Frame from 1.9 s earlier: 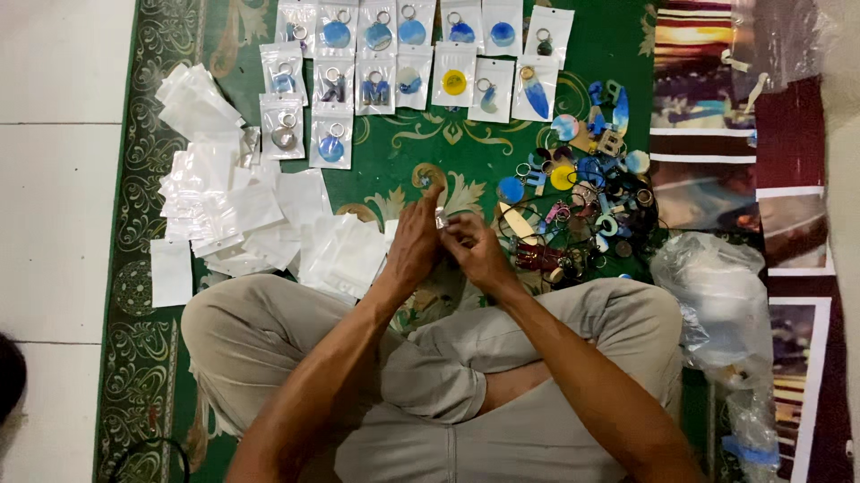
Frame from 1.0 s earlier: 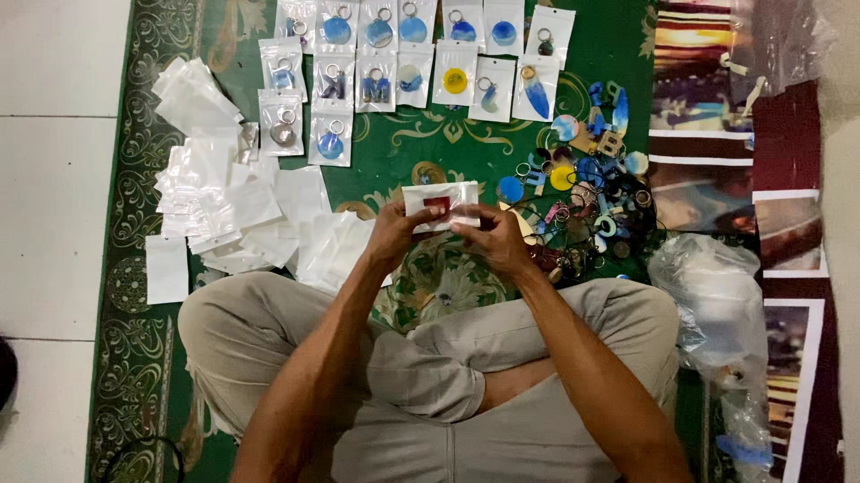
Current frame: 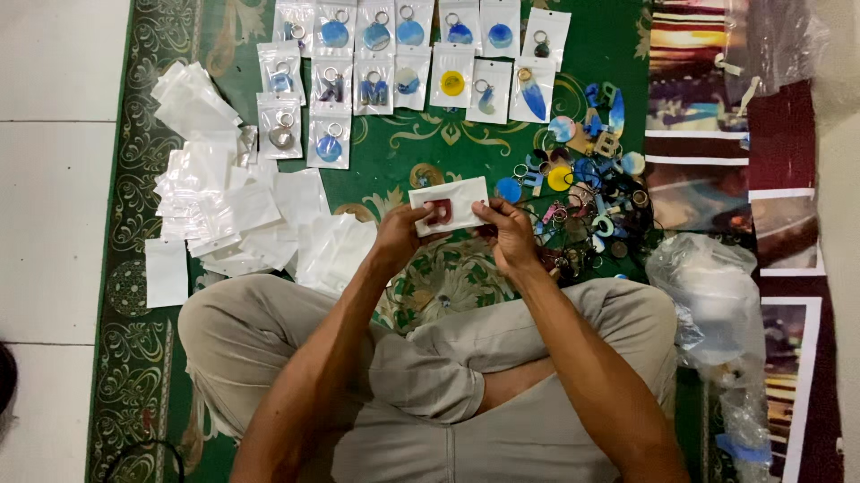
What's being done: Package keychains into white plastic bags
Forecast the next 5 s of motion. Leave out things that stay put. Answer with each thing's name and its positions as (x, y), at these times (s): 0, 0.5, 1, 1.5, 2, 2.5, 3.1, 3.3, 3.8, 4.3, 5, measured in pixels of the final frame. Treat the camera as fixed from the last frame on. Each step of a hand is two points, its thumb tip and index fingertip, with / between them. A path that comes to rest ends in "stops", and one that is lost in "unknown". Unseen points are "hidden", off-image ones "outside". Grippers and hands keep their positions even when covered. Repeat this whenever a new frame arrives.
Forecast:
white bag with red R keychain: (449, 207) (452, 242) (448, 236) (449, 237) (447, 244) (437, 225) (385, 152) (375, 134) stops
white plastic bag: hidden hidden hidden hidden hidden hidden (356, 248) (356, 248) (356, 248) (381, 224) (437, 245)
left hand: (432, 203)/(441, 205) (455, 225)/(459, 227) (449, 215)/(450, 223) (449, 218)/(447, 227) (454, 223)/(450, 223) (432, 190)/(424, 225) (342, 186)/(349, 192) (337, 195)/(337, 197) (321, 192)/(329, 197) (340, 194)/(350, 215) (445, 225)/(443, 233)
right hand: (473, 204)/(482, 206) (458, 221)/(463, 220) (461, 214)/(473, 227) (461, 215)/(475, 227) (454, 215)/(471, 229) (457, 218)/(458, 223) (399, 150)/(401, 154) (388, 134)/(386, 135) (339, 258)/(355, 223) (393, 217)/(409, 214) (481, 216)/(473, 198)

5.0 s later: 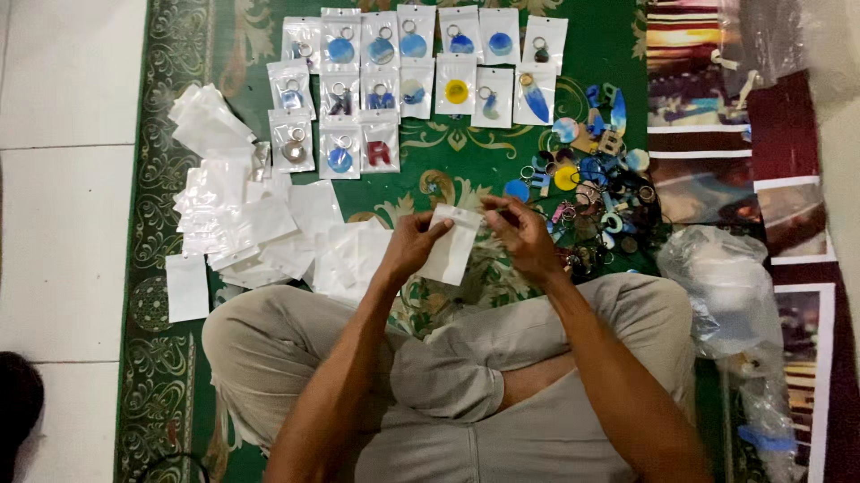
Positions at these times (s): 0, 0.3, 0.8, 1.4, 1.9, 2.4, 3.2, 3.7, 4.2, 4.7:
white plastic bag: (450, 244) (452, 253) (448, 206) (451, 222) (442, 214) (430, 227) (418, 223) (425, 222) (425, 213) (422, 210)
blue letter keychain: (537, 178) (537, 178) (537, 178) (537, 178) (537, 178) (537, 178) (537, 178) (539, 180) (478, 202) (467, 212)
left hand: (457, 225)/(455, 232) (463, 235)/(458, 235) (462, 225)/(454, 213) (455, 228)/(453, 212) (452, 220)/(449, 211) (466, 206)/(454, 224) (449, 210)/(443, 221) (457, 220)/(448, 215) (460, 206)/(455, 206) (460, 215)/(452, 198)
right hand: (493, 213)/(484, 197) (477, 225)/(471, 230) (465, 231)/(472, 236) (464, 229)/(472, 240) (470, 225)/(469, 226) (443, 237)/(462, 235) (446, 241)/(451, 229) (540, 193)/(553, 188) (482, 215)/(476, 222) (470, 219)/(465, 232)

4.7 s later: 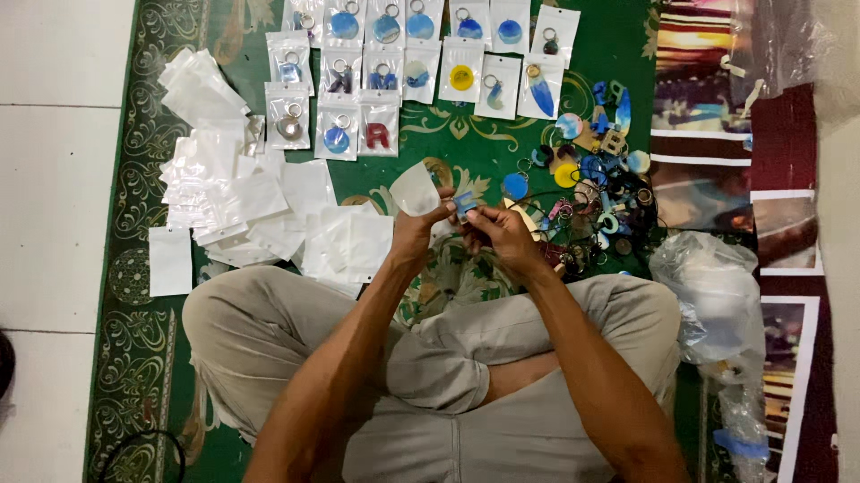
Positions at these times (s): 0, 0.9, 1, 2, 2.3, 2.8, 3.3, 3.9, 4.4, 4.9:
white plastic bag: (419, 199) (419, 199) (420, 199) (433, 205) (439, 212) (431, 206) (420, 203) (419, 201) (434, 208) (449, 213)
blue letter keychain: (465, 204) (466, 205) (466, 206) (468, 208) (471, 212) (464, 207) (458, 216) (458, 214) (470, 220) (472, 230)
left hand: (458, 206)/(450, 189) (450, 201)/(453, 192) (452, 199)/(455, 194) (475, 220)/(456, 194) (468, 211)/(449, 197) (455, 218)/(440, 209) (458, 200)/(452, 192) (451, 200)/(445, 189) (466, 215)/(465, 207) (476, 228)/(471, 220)
right hand: (467, 212)/(462, 224) (470, 220)/(468, 206) (472, 214)/(473, 207) (482, 203)/(479, 207) (481, 200)/(476, 214) (475, 209)/(476, 204) (469, 212)/(464, 216) (470, 213)/(467, 210) (479, 207)/(475, 203) (474, 208)/(473, 197)

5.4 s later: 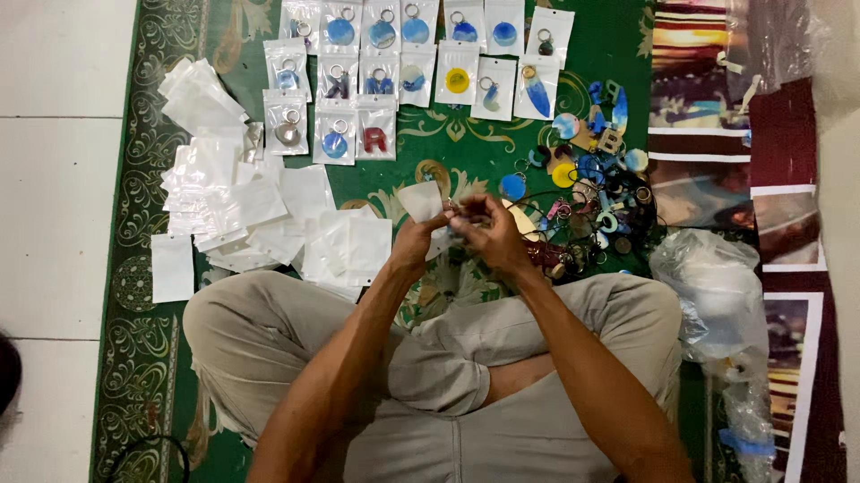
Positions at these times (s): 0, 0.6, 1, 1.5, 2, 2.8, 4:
blue letter keychain: (456, 219) (455, 232) (454, 226) (453, 223) (452, 222) (473, 211) (482, 199)
left hand: (452, 214)/(453, 207) (457, 202)/(444, 203) (450, 203)/(446, 199) (446, 197)/(446, 198) (439, 198)/(441, 197) (438, 197)/(434, 195) (465, 204)/(449, 208)
right hand: (457, 219)/(463, 200) (453, 228)/(453, 221) (455, 222)/(449, 226) (455, 216)/(456, 222) (455, 214)/(448, 221) (462, 216)/(464, 205) (491, 191)/(486, 197)

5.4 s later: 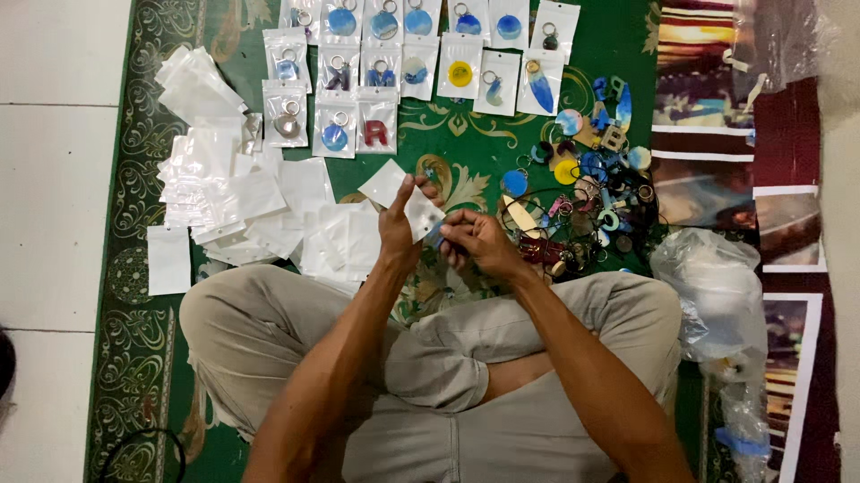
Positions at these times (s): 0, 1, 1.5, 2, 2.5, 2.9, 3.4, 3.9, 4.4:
white plastic bag: (402, 200) (422, 202) (434, 200) (436, 205) (418, 199) (417, 199) (419, 198) (435, 195) (438, 196)
blue letter keychain: (437, 231) (434, 218) (441, 202) (439, 204) (419, 196) (418, 197) (420, 196) (438, 191) (441, 193)
left hand: (413, 177)/(425, 178) (431, 185)/(445, 181) (451, 205)/(447, 206) (459, 204)/(450, 211) (443, 178)/(449, 183) (448, 188)/(444, 178) (452, 186)/(453, 188) (441, 194)/(436, 179) (440, 203)/(443, 202)
right hand: (441, 231)/(441, 229) (440, 219)/(453, 219) (447, 203)/(462, 219) (451, 205)/(461, 217) (459, 212)/(460, 206) (458, 210)/(459, 200) (455, 212)/(459, 199) (464, 203)/(478, 184) (461, 206)/(465, 207)

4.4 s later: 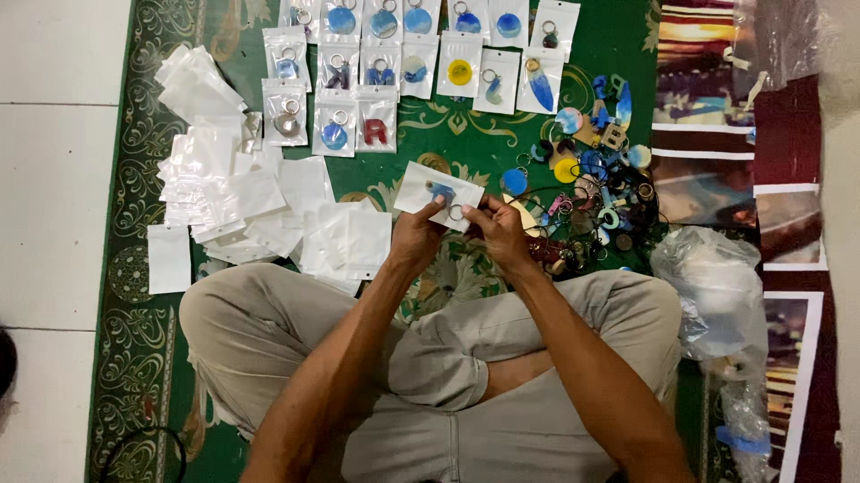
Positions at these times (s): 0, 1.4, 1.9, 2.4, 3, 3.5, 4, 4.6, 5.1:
left hand: (440, 203)/(443, 202) (464, 211)/(449, 203) (468, 206)/(451, 203) (462, 211)/(444, 199) (464, 215)/(436, 196) (460, 211)/(430, 196) (462, 205)/(419, 196) (459, 208)/(432, 200) (463, 201)/(419, 196)
right hand: (460, 206)/(464, 206) (469, 203)/(469, 213) (471, 202)/(472, 214) (476, 199)/(477, 208) (469, 202)/(469, 211) stops

